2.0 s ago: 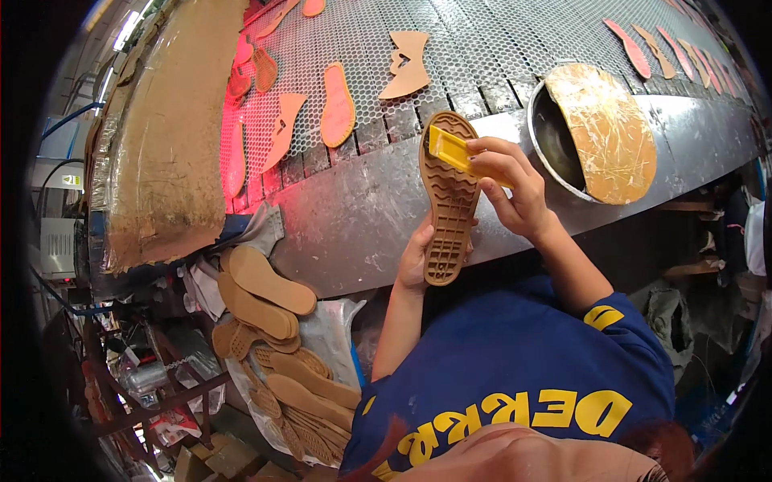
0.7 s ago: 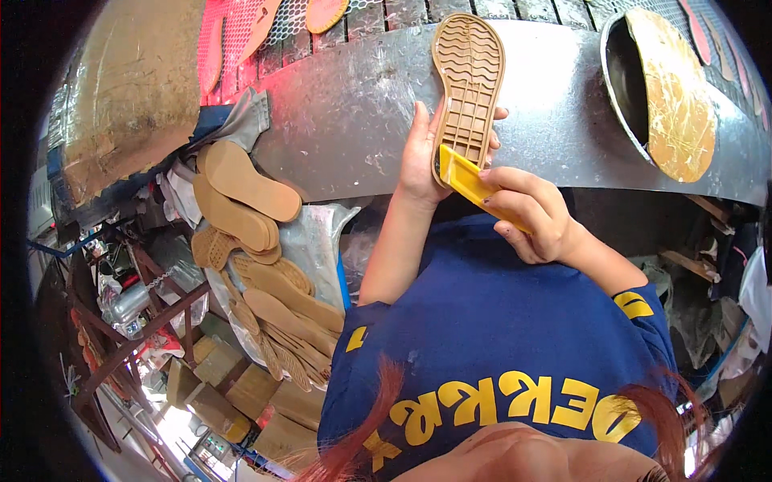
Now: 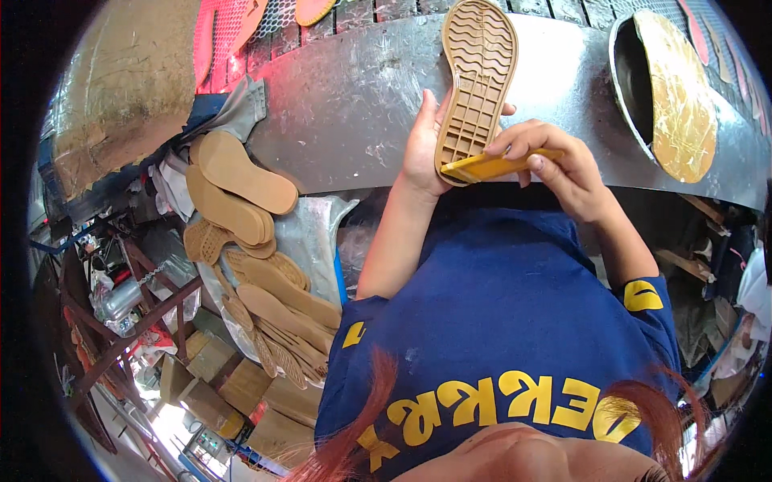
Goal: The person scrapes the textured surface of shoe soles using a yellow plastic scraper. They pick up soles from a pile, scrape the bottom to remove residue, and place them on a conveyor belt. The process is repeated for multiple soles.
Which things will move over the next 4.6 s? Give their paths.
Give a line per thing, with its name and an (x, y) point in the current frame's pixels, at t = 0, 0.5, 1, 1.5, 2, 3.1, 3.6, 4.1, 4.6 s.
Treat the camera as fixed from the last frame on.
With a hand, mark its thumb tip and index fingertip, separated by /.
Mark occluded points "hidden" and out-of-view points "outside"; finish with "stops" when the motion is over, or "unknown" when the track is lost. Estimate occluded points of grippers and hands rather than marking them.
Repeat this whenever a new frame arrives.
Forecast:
yellow plastic scraper brush: (495, 165) (666, 102) (647, 101) (557, 103) (489, 138) (420, 198) (419, 226) (549, 101) (464, 108)
tan rubber shoe sole: (474, 93) (458, 85) (436, 142) (435, 144) (441, 147) (443, 151) (441, 146) (395, 111) (431, 124)
left hand: (421, 87)/(488, 80) (439, 100)/(475, 78) (489, 138)/(443, 97) (490, 136)/(451, 98) (496, 141)/(454, 96) (501, 137)/(459, 96) (498, 135)/(460, 94) (439, 121)/(436, 77) (386, 113)/(464, 104)
right hand: (527, 159)/(509, 155) (690, 133)/(691, 107) (663, 116)/(660, 95) (570, 119)/(575, 109) (503, 163)/(511, 145) (440, 262)/(443, 219) (448, 269)/(451, 248) (557, 123)/(580, 107) (507, 133)/(492, 121)

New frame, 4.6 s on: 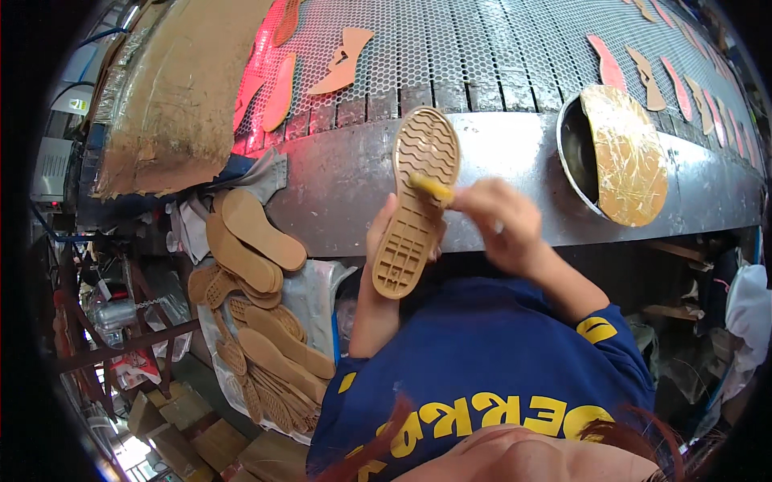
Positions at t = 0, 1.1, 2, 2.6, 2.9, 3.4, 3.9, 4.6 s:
yellow plastic scraper brush: (439, 190) (472, 190) (603, 154) (577, 169) (584, 159) (521, 146) (533, 146) (505, 209)
tan rubber shoe sole: (416, 202) (410, 209) (324, 14) stops
tan rubber shoe sole: (262, 231) (262, 231) (244, 225) (297, 188) (397, 173) (467, 187) (490, 199) (486, 183)
left hand: (385, 194)/(441, 189) (382, 199)/(429, 193) (296, 235)/(260, 230) (280, 246)/(259, 227) (361, 228)/(394, 180) (427, 217)/(463, 191) (444, 234)/(483, 207) (437, 202)/(480, 186)
right hand: (471, 208)/(457, 199) (497, 196)/(493, 181) (617, 177)/(623, 163) (591, 174)/(592, 167) (599, 161)/(598, 152) (529, 185)/(535, 161) (543, 182)/(548, 163) (526, 246)/(530, 226)

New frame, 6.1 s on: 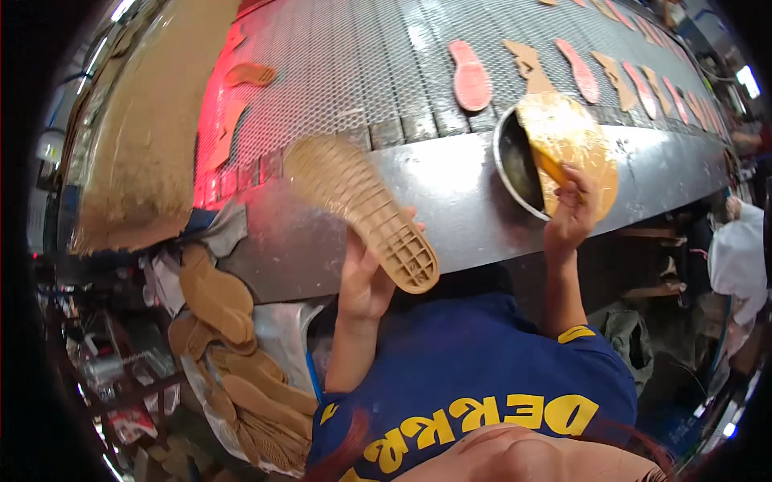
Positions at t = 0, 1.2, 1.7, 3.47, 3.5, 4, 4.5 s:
yellow plastic scraper brush: (551, 167) (435, 260) (477, 207) (477, 256) (478, 256) (515, 225) (498, 158)
tan rubber shoe sole: (363, 214) (394, 278) (411, 274) (459, 226) (459, 225) (457, 209) (334, 226)
left hand: (375, 245)/(378, 199) (400, 238)/(380, 200) (455, 247)/(407, 228) (433, 200)/(473, 187) (434, 197)/(474, 185) (474, 205)/(485, 185) (323, 219)/(357, 203)
right hand: (569, 182)/(566, 168) (458, 318)/(459, 276) (478, 245)/(495, 220) (508, 317)/(503, 274) (511, 317)/(505, 275) (537, 274)/(541, 241) (504, 182)/(511, 173)

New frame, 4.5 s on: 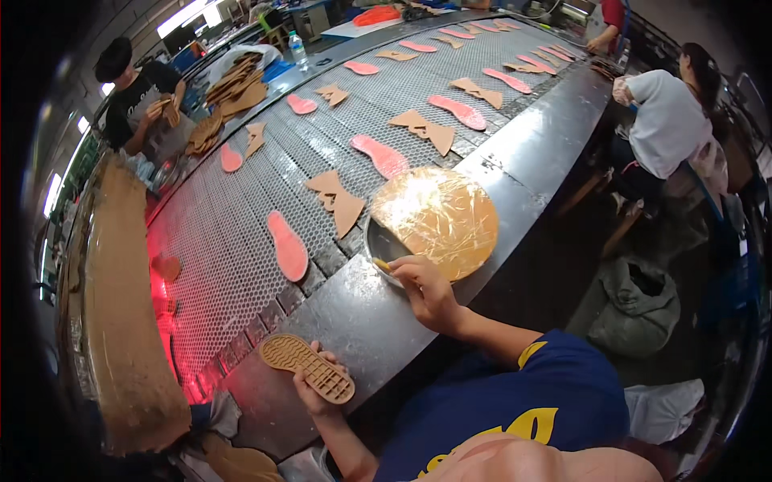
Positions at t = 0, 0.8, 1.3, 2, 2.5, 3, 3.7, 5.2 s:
yellow plastic scraper brush: (385, 266) (398, 264) (396, 272) (401, 274) (399, 275) (397, 256) (351, 301) (352, 351)
tan rubber shoe sole: (308, 368) (318, 354) (322, 351) (320, 350) (319, 350) (330, 351) (342, 354) (341, 353)
left hand: (297, 366)/(316, 343) (309, 359)/(319, 340) (312, 356)/(322, 338) (304, 353)/(319, 332) (303, 353)/(322, 333) (314, 360)/(338, 339) (327, 356)/(353, 342) (329, 356)/(340, 345)
right hand: (402, 280)/(399, 273) (405, 268)/(402, 262) (402, 270)/(398, 264) (412, 270)/(407, 263) (412, 271)/(407, 264) (418, 248)/(415, 237) (349, 306)/(341, 300) (349, 361)/(338, 358)

